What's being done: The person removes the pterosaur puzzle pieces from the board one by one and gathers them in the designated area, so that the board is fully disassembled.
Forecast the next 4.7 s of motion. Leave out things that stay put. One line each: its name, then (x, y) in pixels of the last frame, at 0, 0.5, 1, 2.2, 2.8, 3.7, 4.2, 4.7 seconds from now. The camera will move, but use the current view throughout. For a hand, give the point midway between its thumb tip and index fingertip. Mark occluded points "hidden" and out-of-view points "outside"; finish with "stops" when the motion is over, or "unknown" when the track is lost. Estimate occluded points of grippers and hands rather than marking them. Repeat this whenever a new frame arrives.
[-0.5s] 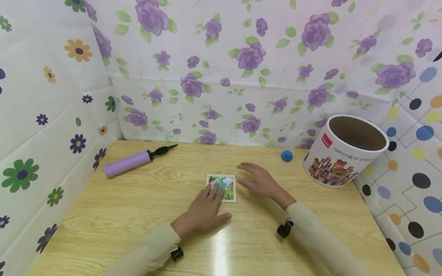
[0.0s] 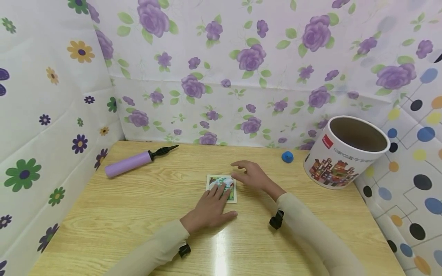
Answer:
puzzle corner piece with dark green leaves: (214, 181) (214, 181) (214, 181) (214, 180) (216, 179) (240, 176) (248, 180) (248, 180)
right hand: (229, 168) (218, 170) (211, 177) (210, 179) (210, 177) (238, 169) (245, 173) (245, 174)

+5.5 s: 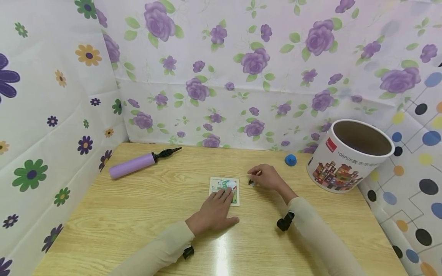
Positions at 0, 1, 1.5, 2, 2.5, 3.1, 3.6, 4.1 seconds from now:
white and teal puzzle edge piece: (224, 184) (224, 184) (224, 184) (224, 183) (225, 183) (226, 183) (233, 181) (252, 179)
right hand: (245, 174) (220, 177) (217, 181) (217, 181) (220, 178) (221, 177) (230, 175) (248, 173)

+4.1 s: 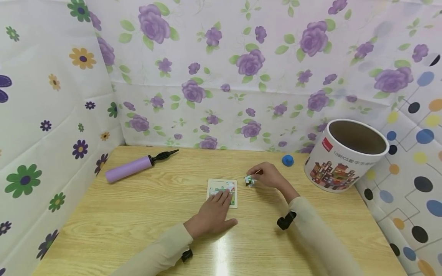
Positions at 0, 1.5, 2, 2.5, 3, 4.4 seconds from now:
white and teal puzzle edge piece: (249, 180) (260, 185) hidden hidden hidden hidden
right hand: (246, 174) (256, 179) (239, 175) (226, 179) (223, 182) (223, 183)

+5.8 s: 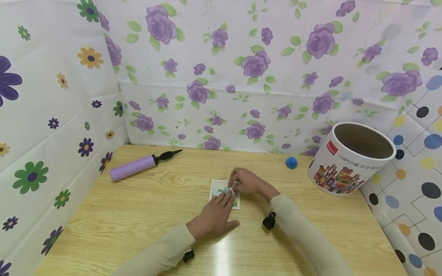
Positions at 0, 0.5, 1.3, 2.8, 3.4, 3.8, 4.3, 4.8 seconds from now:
pale blue-white puzzle corner piece: (233, 187) (232, 186) (245, 185) (277, 188) stops
right hand: (228, 185) (227, 182) (241, 179) (272, 181) (269, 180) (259, 178) (243, 178) (230, 180)

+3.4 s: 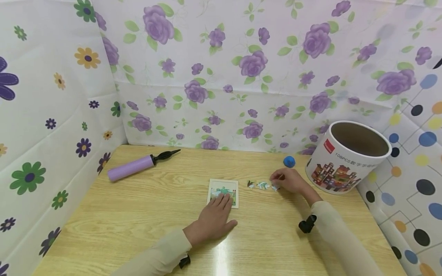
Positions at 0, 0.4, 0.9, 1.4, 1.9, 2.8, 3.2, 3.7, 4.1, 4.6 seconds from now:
light blue puzzle edge piece: (215, 193) (215, 193) (215, 193) (215, 193) (215, 193) (215, 192) (216, 191) (217, 188) (223, 187) (242, 187)
right hand: (268, 179) (257, 177) (241, 177) (229, 179) (217, 180) (210, 188) (210, 188) (211, 186) (218, 182) (236, 182)

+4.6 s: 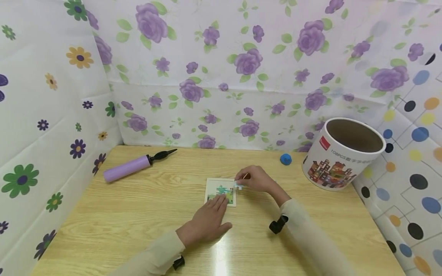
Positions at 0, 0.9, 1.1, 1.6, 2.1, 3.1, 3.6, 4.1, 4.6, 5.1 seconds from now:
light blue puzzle edge piece: (239, 186) (249, 193) stops
right hand: (233, 180) (243, 189) (243, 190) (240, 186) (225, 182) (217, 186) (217, 186) (217, 186) (217, 185) (223, 178)

